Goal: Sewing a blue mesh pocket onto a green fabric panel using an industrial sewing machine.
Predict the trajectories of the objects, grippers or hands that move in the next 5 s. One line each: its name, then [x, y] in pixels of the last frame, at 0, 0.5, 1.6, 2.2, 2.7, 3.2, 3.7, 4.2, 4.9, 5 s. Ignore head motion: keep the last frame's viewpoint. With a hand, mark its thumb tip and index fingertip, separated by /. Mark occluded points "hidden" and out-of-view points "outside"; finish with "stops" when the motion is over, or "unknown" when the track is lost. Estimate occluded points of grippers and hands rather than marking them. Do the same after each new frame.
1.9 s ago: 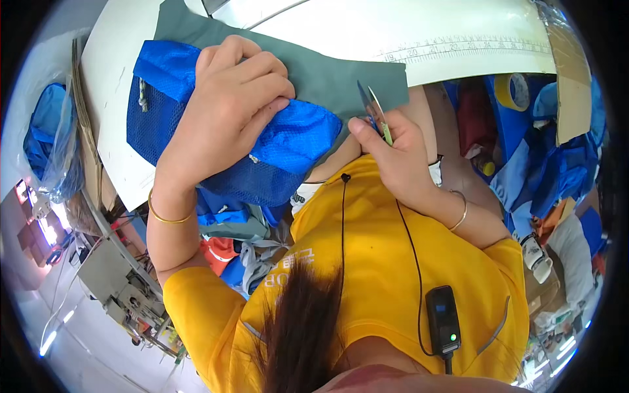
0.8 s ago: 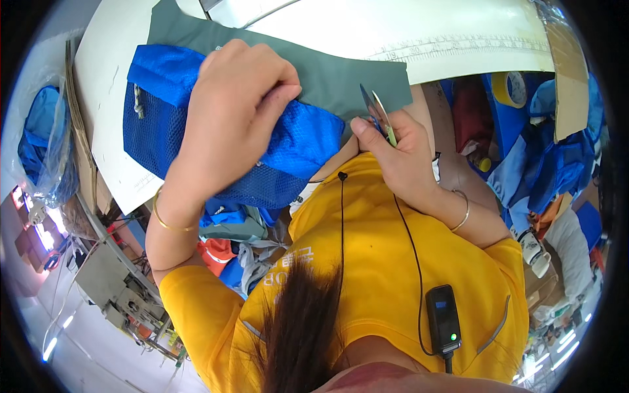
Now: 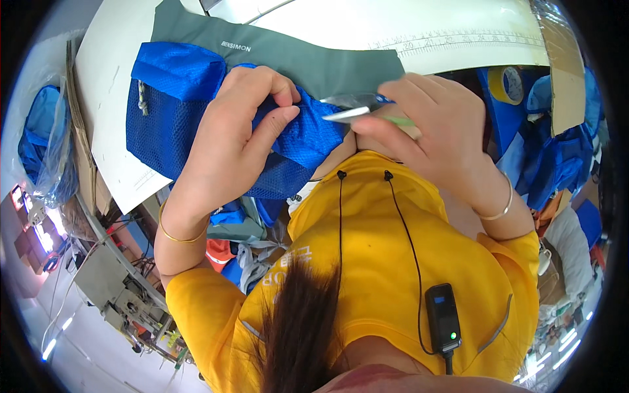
green fabric panel with blue mesh pockets: [234, 104] [230, 102] [234, 100] [238, 102] [241, 103] [242, 104] [234, 109] [216, 88] [198, 83] [195, 78]
thread snips with green and blue handles: [366, 110] [346, 88] [284, 36] [393, 101] [399, 110] [400, 114] [404, 123] [372, 119] [418, 122] [417, 93]
left hand: [290, 113]/[284, 105] [275, 89]/[268, 89] [260, 128]/[247, 126] [274, 87]/[282, 75] [305, 105]/[309, 85] [273, 80]/[276, 68] [228, 70]/[230, 57] [219, 36]/[221, 24] [234, 96]/[216, 66] [227, 88]/[217, 64]
right hand: [359, 131]/[389, 101] [331, 113]/[371, 91] [268, 59]/[314, 41] [355, 116]/[362, 125] [360, 118]/[362, 127] [363, 119]/[371, 137] [372, 133]/[367, 122] [339, 135]/[352, 152] [394, 125]/[385, 127] [404, 96]/[392, 85]

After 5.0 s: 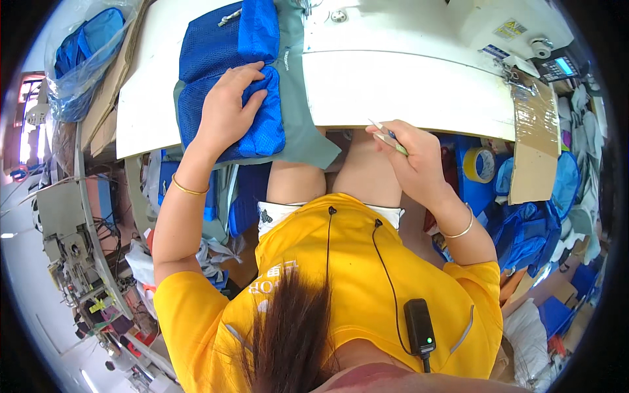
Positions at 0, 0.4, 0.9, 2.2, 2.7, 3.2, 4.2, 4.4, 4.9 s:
green fabric panel with blue mesh pockets: [242, 75] [223, 68] [310, 108] [317, 72] [320, 81] [322, 74] [313, 31] [313, 38] [312, 38]
thread snips with green and blue handles: [389, 139] [336, 113] [345, 98] [357, 80] [364, 93] [368, 79] [353, 65] [351, 76] [344, 84]
left hand: [259, 94]/[261, 74] [209, 100]/[228, 89] [295, 108]/[312, 69] [303, 64]/[303, 24] [303, 76]/[304, 32] [305, 62]/[298, 23] [290, 45]/[297, 30] [309, 57]/[302, 43] [301, 34]/[299, 36]
right hand: [379, 138]/[373, 129] [333, 102]/[317, 80] [345, 90]/[319, 63] [356, 66]/[339, 48] [356, 80]/[344, 63] [363, 68]/[347, 55] [354, 50]/[337, 34] [353, 61]/[338, 45] [347, 66]/[334, 49]

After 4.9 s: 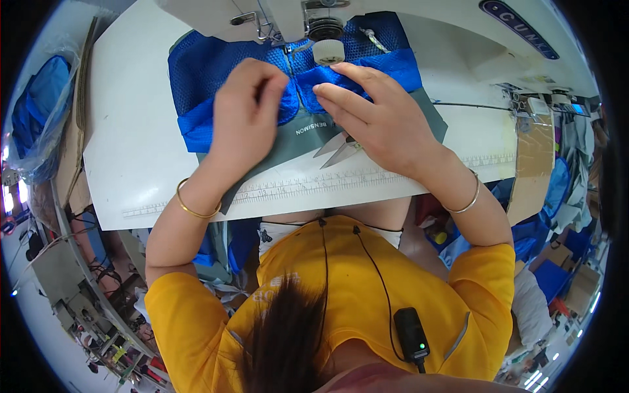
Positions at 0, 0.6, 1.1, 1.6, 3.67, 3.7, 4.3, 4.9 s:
green fabric panel with blue mesh pockets: [296, 86] [299, 96] [300, 98] [303, 95] [293, 79] [292, 79] [294, 57] [296, 65]
thread snips with green and blue handles: [342, 147] [335, 105] [305, 68] [346, 162] [334, 128] [333, 128] [337, 91] [340, 107]
left hand: [282, 82]/[279, 83] [247, 67]/[260, 74] [223, 64]/[240, 66] [281, 143]/[293, 125] [268, 97]/[272, 89] [270, 98]/[274, 89] [276, 76]/[276, 59] [282, 84]/[279, 74]
right hand: [343, 121]/[327, 101] [321, 102]/[346, 80] [304, 81]/[324, 68] [342, 140]/[335, 121] [350, 106]/[319, 90] [351, 106]/[320, 90] [347, 75]/[321, 60] [350, 89]/[324, 73]

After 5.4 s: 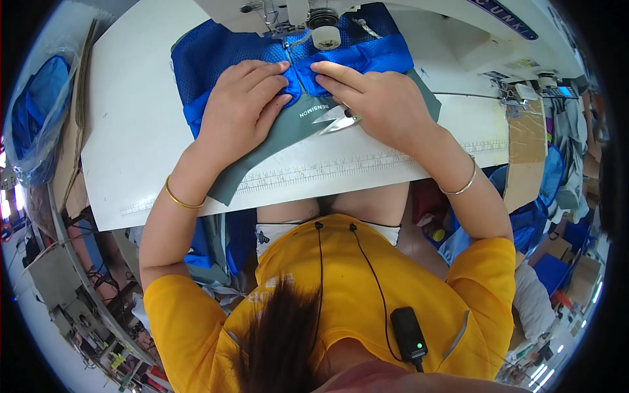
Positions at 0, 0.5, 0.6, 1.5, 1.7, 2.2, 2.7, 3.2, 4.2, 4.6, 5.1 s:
green fabric panel with blue mesh pockets: [295, 73] [292, 62] [293, 58] [294, 64] [293, 61] [289, 53] [292, 51] [290, 51] stops
thread snips with green and blue handles: [339, 118] [333, 104] [332, 98] [329, 105] [324, 102] [314, 76] [322, 83] [322, 117] [302, 73] stops
left hand: [284, 97]/[284, 84] [281, 78]/[284, 62] [280, 75]/[283, 59] [281, 84]/[283, 69] [280, 83]/[284, 69] [273, 64]/[278, 52] [275, 65]/[277, 54] [253, 84]/[261, 75] [266, 62]/[268, 63] stops
right hand: [352, 97]/[327, 82] [342, 81]/[320, 66] [342, 79]/[321, 63] [340, 86]/[314, 71] [339, 83]/[308, 69] [333, 65]/[301, 50] [337, 70]/[307, 57] [323, 97]/[298, 84] [293, 80]/[322, 80] [287, 82]/[313, 80] [291, 81]/[318, 82]

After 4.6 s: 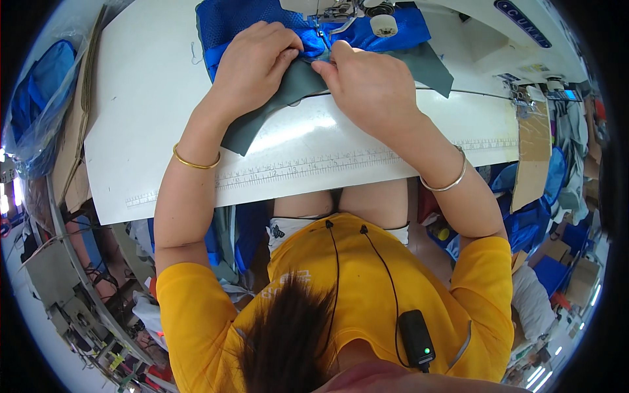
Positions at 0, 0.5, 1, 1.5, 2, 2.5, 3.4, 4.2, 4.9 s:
thread snips with green and blue handles: [326, 59] [330, 60] [334, 61] [316, 119] [315, 122] [335, 104] [336, 59] [330, 60] [336, 118]
left hand: [294, 51]/[295, 51] [295, 49]/[296, 49] [296, 50]/[296, 49] [295, 58]/[300, 52] [298, 56]/[302, 48] [306, 47]/[306, 42] [304, 50]/[306, 45] [306, 52]/[307, 48] [297, 41]/[293, 35]
right hand: [317, 69]/[342, 70] [321, 68]/[348, 72] [319, 67]/[344, 66] [328, 98]/[318, 89] [327, 101]/[321, 96] [342, 90]/[342, 77] [333, 67]/[355, 62] [326, 68]/[347, 62] [341, 103]/[328, 80]

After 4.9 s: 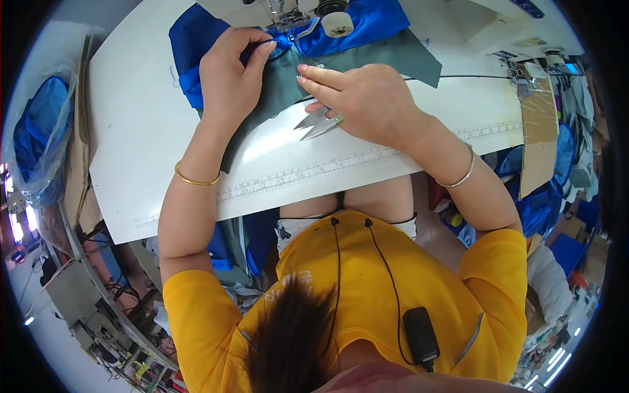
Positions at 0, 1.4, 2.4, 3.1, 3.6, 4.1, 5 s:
thread snips with green and blue handles: [321, 121] [314, 107] [299, 99] [306, 92] [326, 107] [376, 62] [320, 55]
left hand: [271, 48]/[266, 42] [274, 71]/[272, 69] [222, 108]/[219, 100] [218, 108]/[217, 100] [204, 108]/[205, 99] [232, 104]/[226, 89] [296, 54]/[293, 54]
right hand: [325, 104]/[309, 83] [320, 84]/[308, 77] [306, 73]/[297, 70] [312, 71]/[307, 70] [320, 90]/[309, 81] [346, 67]/[343, 57] [304, 65]/[340, 60]

